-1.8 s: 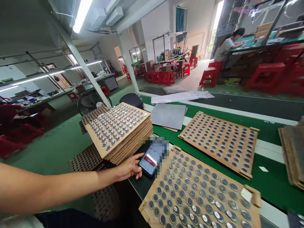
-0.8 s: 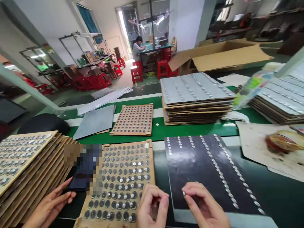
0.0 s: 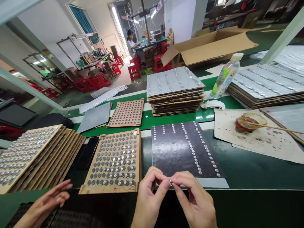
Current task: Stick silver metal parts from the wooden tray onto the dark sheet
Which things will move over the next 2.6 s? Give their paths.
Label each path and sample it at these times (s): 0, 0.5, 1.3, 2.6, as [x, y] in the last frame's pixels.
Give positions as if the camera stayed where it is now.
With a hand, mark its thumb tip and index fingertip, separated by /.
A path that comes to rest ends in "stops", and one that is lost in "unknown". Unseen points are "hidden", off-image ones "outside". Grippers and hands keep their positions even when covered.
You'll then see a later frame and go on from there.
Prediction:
small silver metal disc: [171, 182] [162, 181] [158, 181] [145, 170]
left hand: [117, 178]/[123, 174] [155, 177]/[159, 185] [153, 179]/[157, 188] [138, 167]/[146, 175]
right hand: [175, 182]/[171, 184] [162, 183]/[161, 181] [165, 178]/[164, 183] unknown

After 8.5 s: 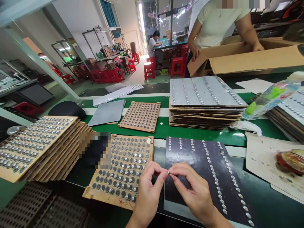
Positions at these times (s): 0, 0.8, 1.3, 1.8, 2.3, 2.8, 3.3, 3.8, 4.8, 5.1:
small silver metal disc: [169, 172] [173, 189] [173, 195] [174, 201] [172, 202] [173, 204] [150, 176] [142, 155] hidden hidden
small silver metal disc: hidden hidden hidden hidden hidden hidden hidden hidden [170, 189] [174, 195]
left hand: [166, 169]/[167, 177] [168, 183]/[168, 193] [171, 190]/[170, 202] [170, 193]/[171, 205] [170, 198]/[169, 209] [170, 198]/[170, 209] [149, 172]/[151, 180] [142, 154]/[143, 158] [167, 184]/[167, 191] [170, 191]/[170, 200]
right hand: [174, 173]/[170, 176] [175, 192]/[176, 191] [178, 199]/[177, 206] [178, 203]/[177, 204] [181, 201]/[179, 207] [178, 202]/[176, 202] [183, 185]/[181, 177] [184, 175]/[182, 172] [174, 190]/[171, 193] [178, 198]/[176, 203]

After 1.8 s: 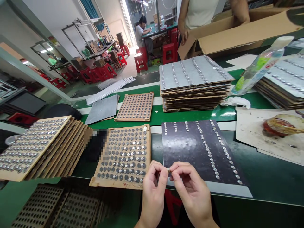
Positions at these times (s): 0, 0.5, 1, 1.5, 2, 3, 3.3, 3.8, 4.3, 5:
small silver metal disc: [169, 172] [168, 172] [168, 174] [148, 157] [140, 142] hidden hidden hidden hidden hidden
small silver metal disc: hidden hidden hidden hidden hidden [165, 163] [169, 167] [169, 170] [170, 171] [171, 172]
left hand: [165, 166]/[167, 176] [164, 169]/[166, 179] [165, 169]/[166, 179] [147, 153]/[149, 160] [140, 141]/[141, 144] [162, 159]/[164, 166] [165, 164]/[166, 172] [163, 166]/[165, 175] [164, 168]/[167, 175] [165, 168]/[168, 175]
right hand: [173, 172]/[172, 173] [175, 170]/[173, 175] [172, 171]/[170, 172] [177, 158]/[176, 153] [179, 151]/[178, 150] [168, 163]/[166, 166] [172, 168]/[169, 171] [174, 172]/[172, 177] [178, 167]/[175, 174] [174, 171]/[173, 176]

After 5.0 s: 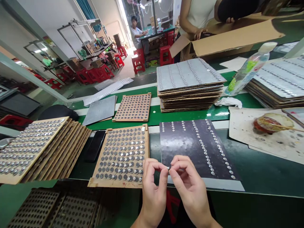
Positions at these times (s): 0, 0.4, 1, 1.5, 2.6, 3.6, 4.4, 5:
small silver metal disc: [169, 168] [167, 167] [168, 167] [168, 168] [184, 133] hidden hidden hidden
left hand: [164, 166]/[166, 172] [163, 163]/[165, 173] [164, 163]/[166, 172] [163, 165]/[166, 173] [123, 149]/[124, 151] [168, 170]/[169, 176] [163, 170]/[166, 178] [164, 171]/[167, 180]
right hand: [172, 167]/[171, 173] [170, 168]/[169, 174] [170, 166]/[168, 171] [174, 164]/[171, 163] [184, 135]/[183, 135] [174, 172]/[172, 175] [174, 177]/[172, 184] [181, 173]/[177, 176]

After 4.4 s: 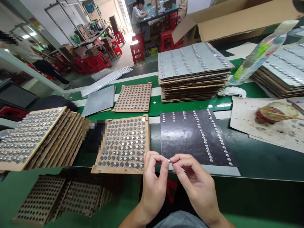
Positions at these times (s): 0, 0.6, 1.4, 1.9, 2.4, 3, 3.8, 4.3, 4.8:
small silver metal disc: [171, 161] [171, 162] [171, 163] [172, 164] [173, 163] [172, 163] [179, 146] [177, 146] hidden
left hand: [165, 158]/[167, 165] [165, 159]/[168, 167] [165, 159]/[168, 167] [167, 161]/[169, 169] [166, 159]/[168, 168] [167, 158]/[169, 168] [115, 135]/[118, 139] [106, 133]/[103, 133] [81, 146]/[88, 148]
right hand: [175, 164]/[173, 170] [183, 160]/[178, 163] [179, 160]/[177, 164] [177, 161]/[175, 162] [175, 167]/[176, 164] [177, 164]/[175, 168] [179, 147]/[180, 146] [177, 147]/[177, 147] unknown

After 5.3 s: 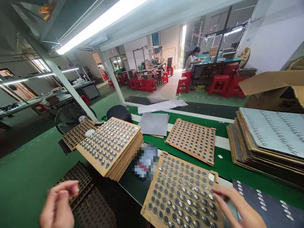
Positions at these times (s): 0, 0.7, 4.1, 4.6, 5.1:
small silver metal disc: hidden hidden hidden [245, 179] [263, 209]
round black cap: [119, 114] [118, 113] [126, 113] stops
left hand: [68, 181]/[74, 179] [110, 116]/[111, 118] unknown

